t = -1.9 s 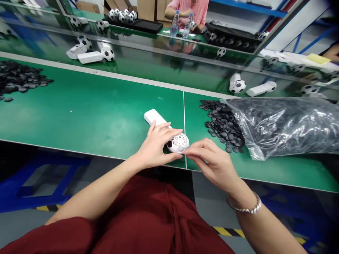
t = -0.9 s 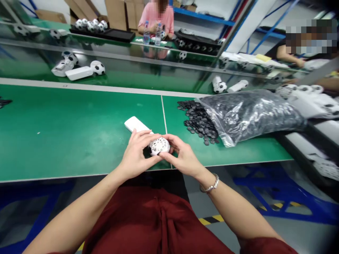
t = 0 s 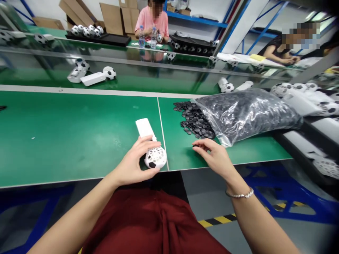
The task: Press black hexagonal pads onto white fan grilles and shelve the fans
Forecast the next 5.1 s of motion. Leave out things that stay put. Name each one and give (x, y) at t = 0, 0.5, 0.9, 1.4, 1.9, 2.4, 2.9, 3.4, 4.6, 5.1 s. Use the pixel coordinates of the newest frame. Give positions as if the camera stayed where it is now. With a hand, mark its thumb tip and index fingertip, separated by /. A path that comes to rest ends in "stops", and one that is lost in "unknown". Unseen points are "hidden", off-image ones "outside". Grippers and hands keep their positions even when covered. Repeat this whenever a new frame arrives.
white soccer-ball handheld fan: (150, 143) (145, 148) (144, 149) (144, 147) (150, 143) (154, 145) (148, 147) (144, 145) (142, 141) (144, 116)
black hexagonal pad: (152, 164) (147, 165) (148, 166) (147, 166) (145, 165) hidden hidden hidden hidden hidden
black hexagonal pad: (194, 146) (172, 159) (168, 162) (159, 165) (158, 164) (157, 165) hidden hidden hidden hidden
black hexagonal pad: hidden hidden hidden hidden hidden (200, 137) (184, 145) (150, 158) (148, 155) hidden
left hand: (157, 167)/(162, 146) (154, 171)/(164, 149) (155, 171)/(161, 148) (159, 169)/(161, 151) (157, 166)/(160, 151) (158, 166)/(157, 148) (147, 164)/(149, 146) (145, 163)/(147, 143) (146, 160)/(144, 143) unknown
right hand: (194, 147)/(193, 145) (173, 161)/(171, 161) (171, 164)/(167, 161) (161, 164)/(162, 165) (158, 163)/(164, 160) (202, 139)/(202, 138) (187, 144)/(184, 143) (150, 159)/(151, 158) (153, 156)/(155, 154) (256, 145)/(279, 143)

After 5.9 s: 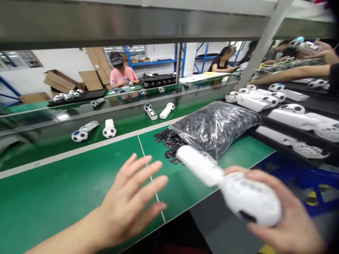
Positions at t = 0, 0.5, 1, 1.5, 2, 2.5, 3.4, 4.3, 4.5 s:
white soccer-ball handheld fan: (228, 185) (130, 200) (136, 197) (136, 199) (136, 198) (135, 195) (135, 193) (137, 186) (137, 187)
black hexagonal pad: hidden (171, 163) (167, 155) (148, 202) (147, 201) (146, 196) (146, 197) (143, 200) (143, 199)
black hexagonal pad: hidden hidden hidden hidden hidden hidden (177, 162) (153, 199) (155, 196)
left hand: (157, 198)/(168, 175) (141, 208)/(136, 178) (142, 203)/(145, 178) (150, 208)/(146, 177) (150, 205)/(144, 175) (149, 200)/(144, 177) (148, 204)/(149, 177) (158, 203)/(152, 177) (157, 202)/(152, 178)
right hand: (244, 221)/(244, 182) (173, 166)/(172, 165) (172, 158)/(170, 158) (155, 200)/(148, 205) (151, 204)/(147, 207) (149, 195)/(147, 183) (177, 164)/(177, 163) (158, 196)/(153, 200) (156, 195)/(154, 191)

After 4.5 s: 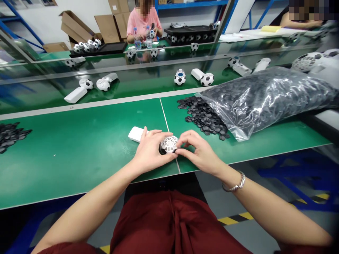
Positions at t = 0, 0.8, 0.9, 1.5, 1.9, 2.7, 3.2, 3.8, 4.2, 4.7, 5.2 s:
white soccer-ball handheld fan: (156, 141) (165, 139) (165, 139) (165, 140) (164, 139) (168, 137) (169, 141) (161, 141) (163, 137) (114, 65) (105, 71)
white soccer-ball handheld fan: (106, 82) (106, 82) (106, 82) (106, 82) (106, 82) (106, 82) (106, 82) (106, 82) (106, 82) (106, 82) (174, 57)
black hexagonal pad: (175, 150) (168, 156) (168, 156) (164, 158) (165, 157) hidden hidden hidden hidden hidden hidden
black hexagonal pad: hidden (208, 131) (209, 129) (181, 154) (176, 153) (175, 155) hidden hidden hidden hidden hidden
black hexagonal pad: hidden hidden hidden hidden hidden (197, 130) (187, 135) (165, 148) (165, 148) hidden hidden
left hand: (176, 156)/(173, 137) (172, 159)/(175, 140) (174, 159)/(174, 139) (169, 162)/(179, 143) (175, 158)/(179, 144) (178, 160)/(178, 149) (172, 162)/(178, 144) (158, 158)/(164, 140) (163, 152)/(164, 142) (126, 91)/(123, 82) (123, 94)/(117, 83)
right hand: (177, 150)/(176, 146) (211, 128)/(207, 128) (211, 128)/(206, 126) (183, 153)/(182, 153) (175, 155)/(179, 154) (195, 131)/(194, 131) (190, 137)/(187, 137) (167, 150)/(168, 151) (164, 148)/(166, 149) (183, 90)/(185, 88) (179, 73)/(182, 69)

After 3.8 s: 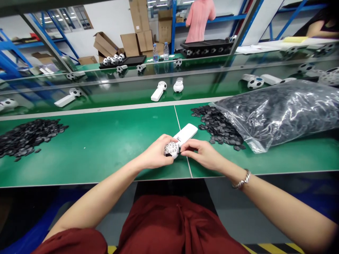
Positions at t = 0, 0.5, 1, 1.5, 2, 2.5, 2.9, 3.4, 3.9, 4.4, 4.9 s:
white soccer-ball handheld fan: (180, 142) (181, 140) (143, 76) (132, 78) (202, 91) stops
white soccer-ball handheld fan: (179, 85) (179, 85) (179, 85) (194, 74) (195, 64) (184, 181) (171, 155) (173, 153) (172, 158) (173, 156) (177, 156)
black hexagonal pad: hidden hidden hidden hidden hidden hidden (214, 141) (211, 135) (185, 161) stops
left hand: (172, 159)/(179, 144) (178, 155)/(179, 145) (146, 98)/(145, 90) (142, 100)/(138, 91) (159, 101)/(149, 81) (173, 186)/(185, 162) (174, 161)/(170, 143) (179, 158)/(179, 139) (185, 166)/(184, 141) (184, 161)/(185, 143) (179, 159)/(183, 142)
right hand: (182, 152)/(182, 154) (178, 151)/(181, 152) (198, 99)/(201, 97) (194, 83)/(198, 79) (203, 86)/(201, 77) (207, 211)/(187, 181) (218, 141)/(215, 141) (214, 139)/(210, 139) (190, 162)/(186, 163) (187, 159)/(186, 144) (230, 147)/(230, 146)

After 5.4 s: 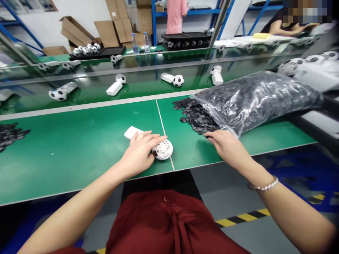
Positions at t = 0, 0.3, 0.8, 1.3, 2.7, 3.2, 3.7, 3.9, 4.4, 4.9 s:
black hexagonal pad: (206, 135) (180, 153) (171, 155) (167, 155) (153, 160) (150, 162) hidden hidden hidden hidden
black hexagonal pad: hidden hidden hidden hidden (174, 153) (162, 160) (160, 159) (162, 160) (159, 163) hidden
black hexagonal pad: hidden hidden hidden hidden hidden hidden hidden hidden (202, 130) (192, 134)
left hand: (149, 153)/(166, 138) (158, 159)/(166, 139) (168, 161)/(166, 138) (168, 159)/(165, 139) (157, 163)/(165, 145) (162, 165)/(164, 148) (160, 161)/(164, 149) (160, 162)/(164, 150) (157, 168)/(165, 153) (150, 167)/(151, 144)
right hand: (209, 139)/(204, 136) (181, 155)/(175, 151) (173, 156)/(174, 156) (168, 153)/(171, 152) (175, 153)/(173, 153) (163, 160)/(164, 159) (161, 159)/(165, 159) (162, 157)/(166, 157) (206, 130)/(202, 130) (194, 135)/(192, 133)

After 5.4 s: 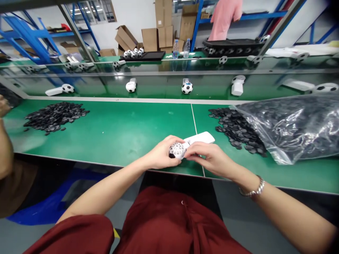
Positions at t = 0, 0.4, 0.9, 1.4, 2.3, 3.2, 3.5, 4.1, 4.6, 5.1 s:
white soccer-ball handheld fan: (188, 145) (188, 145) (189, 143) (178, 87) (212, 86) stops
white soccer-ball handheld fan: (131, 85) (131, 85) (131, 85) (131, 85) (162, 110) (192, 147) (192, 151) (192, 148) (204, 149) (200, 145)
black hexagonal pad: hidden hidden hidden hidden (240, 143) (218, 145) (218, 149) (197, 156) (198, 156) (190, 154)
left hand: (180, 161)/(186, 144) (184, 159)/(187, 146) (180, 151)/(184, 138) (181, 87)/(177, 85) (161, 119)/(157, 111) (197, 165)/(194, 143) (198, 160)/(192, 140) (198, 160)/(198, 139) (198, 159)/(198, 140) (183, 149)/(200, 140)
right hand: (189, 157)/(185, 159) (184, 155)/(186, 154) (196, 156)/(196, 151) (243, 153)/(247, 140) (252, 149)/(240, 143) (221, 148)/(216, 146) (220, 150)/(217, 150) (200, 157)/(202, 152) (226, 150)/(226, 144) (245, 149)/(237, 145)

